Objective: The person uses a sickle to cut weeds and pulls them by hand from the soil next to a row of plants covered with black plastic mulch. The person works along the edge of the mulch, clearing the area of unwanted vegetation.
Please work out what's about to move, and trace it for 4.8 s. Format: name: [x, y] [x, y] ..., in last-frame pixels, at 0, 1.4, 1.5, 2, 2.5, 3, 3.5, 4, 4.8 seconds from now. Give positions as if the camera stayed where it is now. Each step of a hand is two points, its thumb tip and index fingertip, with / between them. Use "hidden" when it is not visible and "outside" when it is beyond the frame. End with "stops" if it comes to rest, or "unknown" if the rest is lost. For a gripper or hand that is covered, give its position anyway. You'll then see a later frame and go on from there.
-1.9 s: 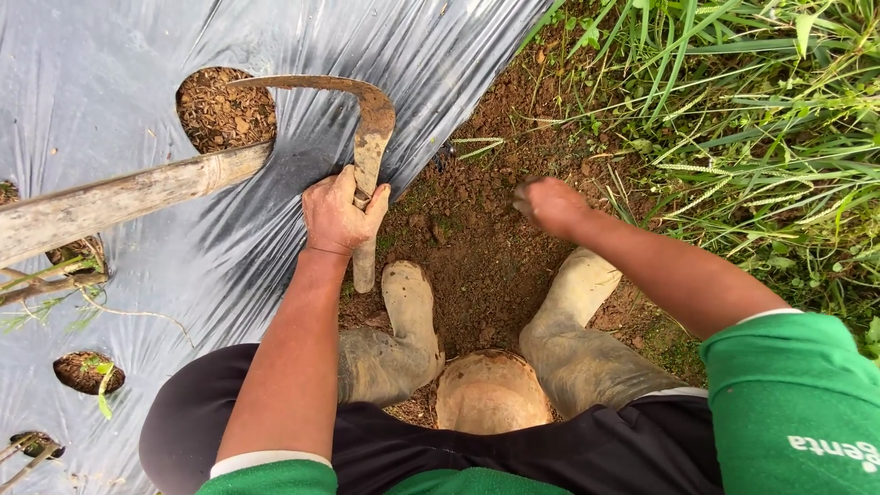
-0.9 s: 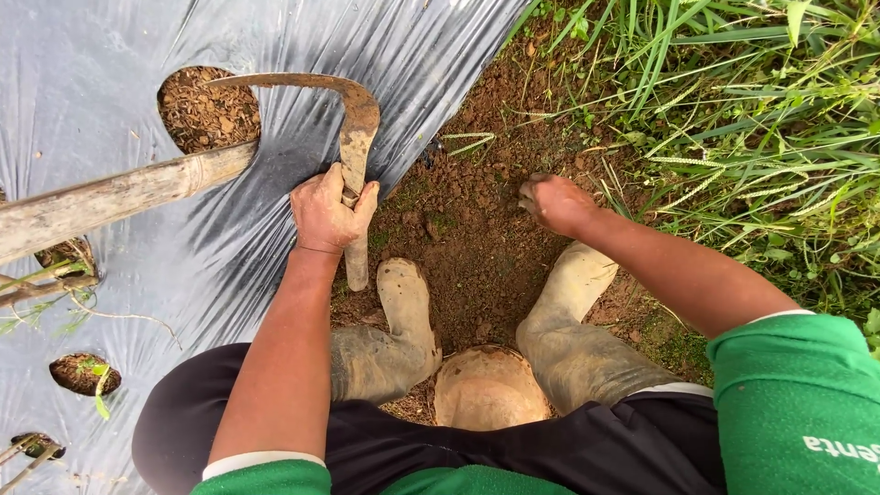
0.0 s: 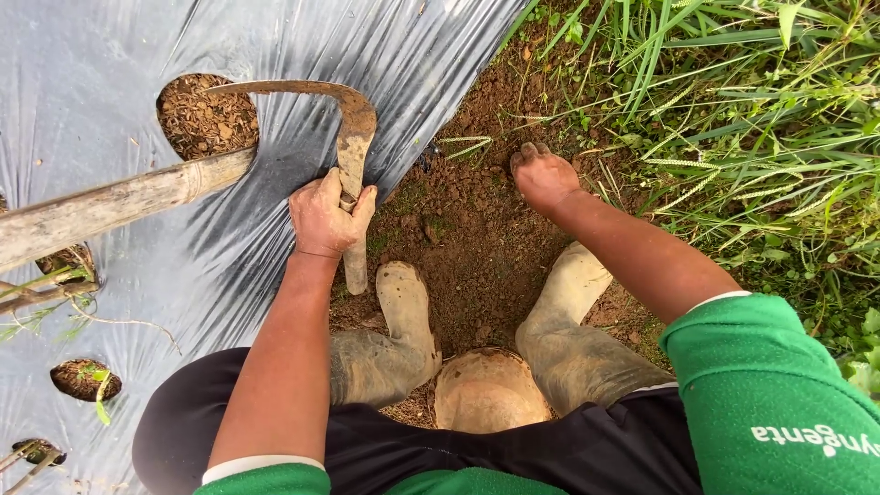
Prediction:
rusty sickle with wooden handle: [352, 151] [334, 156] [333, 159] [360, 148] [377, 137] [393, 140] [494, 199] [725, 360] [857, 221]
left hand: [377, 191]/[345, 176] [365, 193]/[340, 201] [364, 194]/[339, 202] [379, 185]/[352, 188] [387, 176]/[365, 179] [404, 183]/[365, 169] [556, 264]/[500, 267] [794, 486]/[622, 398] [315, 92]/[327, 78]
right hand: [548, 159]/[553, 147] [517, 172]/[516, 142] [509, 170]/[509, 149] [657, 135]/[665, 135] [748, 111]/[770, 109] [725, 221]/[747, 200] [560, 450]/[623, 284] outside/[563, 423] [724, 358]/[738, 334]

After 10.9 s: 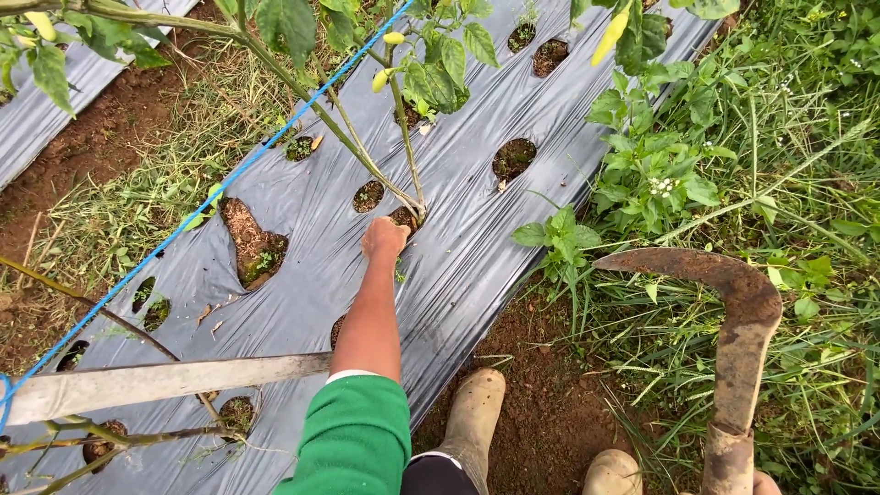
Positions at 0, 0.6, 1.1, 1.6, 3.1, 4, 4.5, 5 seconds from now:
left hand: [401, 232]/[397, 230] [400, 233]/[398, 233] [394, 228]/[393, 231] [409, 231]/[400, 241] [411, 234]/[404, 239] [394, 216]/[386, 216] [396, 224]/[389, 223] [396, 233]/[401, 233]

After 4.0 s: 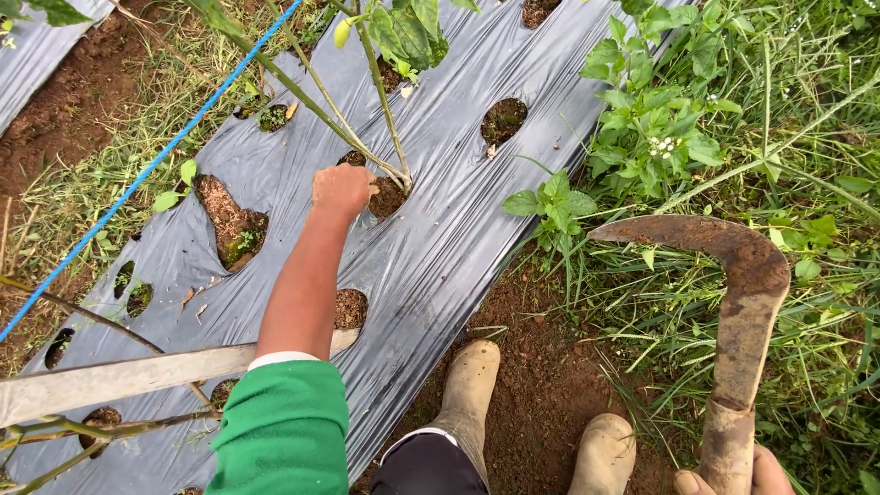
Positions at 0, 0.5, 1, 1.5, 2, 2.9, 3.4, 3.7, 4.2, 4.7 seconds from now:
rusty sickle with wooden handle: [736, 368] [733, 365] [733, 369] [733, 372] [732, 376] outside outside outside outside [674, 385]
left hand: [373, 190]/[364, 190] [375, 198]/[367, 198] [376, 209]/[382, 208] [390, 221]/[380, 223] [365, 214]/[372, 204] [636, 330]/[644, 316] [738, 442]/[727, 384] [698, 484]/[695, 429] [726, 484]/[712, 428] [686, 385]/[681, 351]
right hand: [682, 472]/[716, 449] [684, 470]/[714, 443] [684, 472]/[719, 441] [688, 480]/[718, 444] [678, 488]/[709, 452] outside outside/[868, 483] outside [865, 461]/outside [726, 420]/[720, 402]

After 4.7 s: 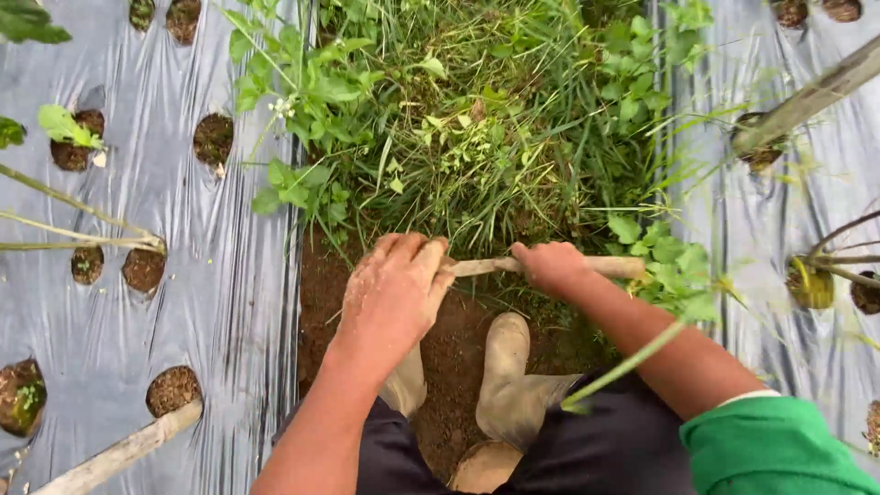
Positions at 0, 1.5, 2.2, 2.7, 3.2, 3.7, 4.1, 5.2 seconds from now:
rusty sickle with wooden handle: [488, 265] hidden [568, 29] [640, 78] [652, 127] [821, 343] outside [754, 397]
pile of cut grass and weeds: [474, 138] [518, 40] [490, 47] [493, 49] hidden hidden hidden hidden
left hand: [450, 271]/[442, 246] [424, 364]/[440, 306] [421, 365]/[440, 309] [425, 355]/[439, 296] [477, 312]/[487, 273] [565, 379]/[552, 378] [623, 388]/[627, 391] [622, 333]/[614, 319]
right hand: [528, 268]/[521, 257] [613, 15]/[619, 21] [590, 70]/[605, 67] [672, 92]/[677, 93] [610, 136]/[614, 140] outside outside [722, 407]/[725, 410]

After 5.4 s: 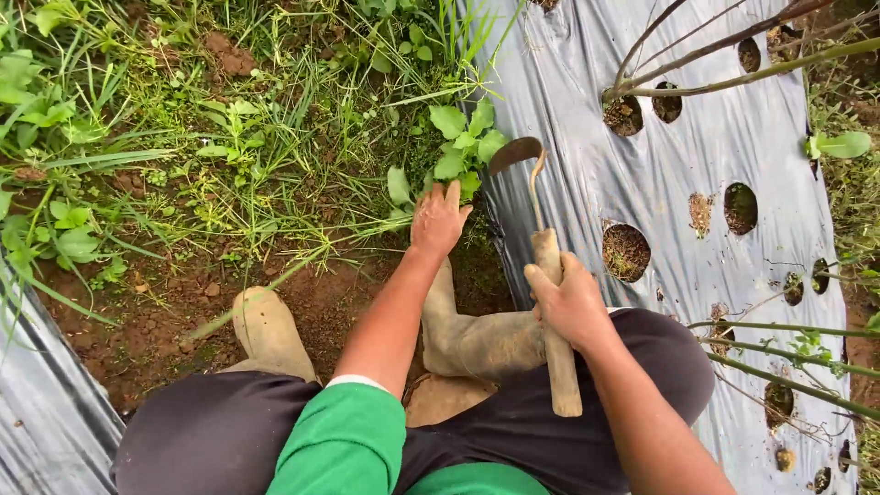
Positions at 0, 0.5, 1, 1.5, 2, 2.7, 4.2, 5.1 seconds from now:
rusty sickle with wooden handle: [545, 245] [519, 248] [527, 234] [516, 252] [515, 243] [531, 224] [495, 223] [490, 225]
broad-leaved weed: [462, 146] [462, 146] [462, 146] [462, 146] [462, 146] [455, 137] [210, 109] [210, 109]
left hand: [468, 206]/[453, 185] [459, 212]/[450, 211] [463, 210]/[460, 207] [461, 205]/[454, 204] [440, 210]/[442, 204] [419, 204]/[421, 191] [446, 179]/[447, 179] [418, 183]/[423, 185]
right hand: [530, 269]/[542, 278] [515, 267]/[530, 276] [513, 258]/[535, 263] [511, 270]/[532, 277] [509, 259]/[525, 275] [511, 250]/[528, 261] [490, 243]/[507, 248] [488, 243]/[505, 251]

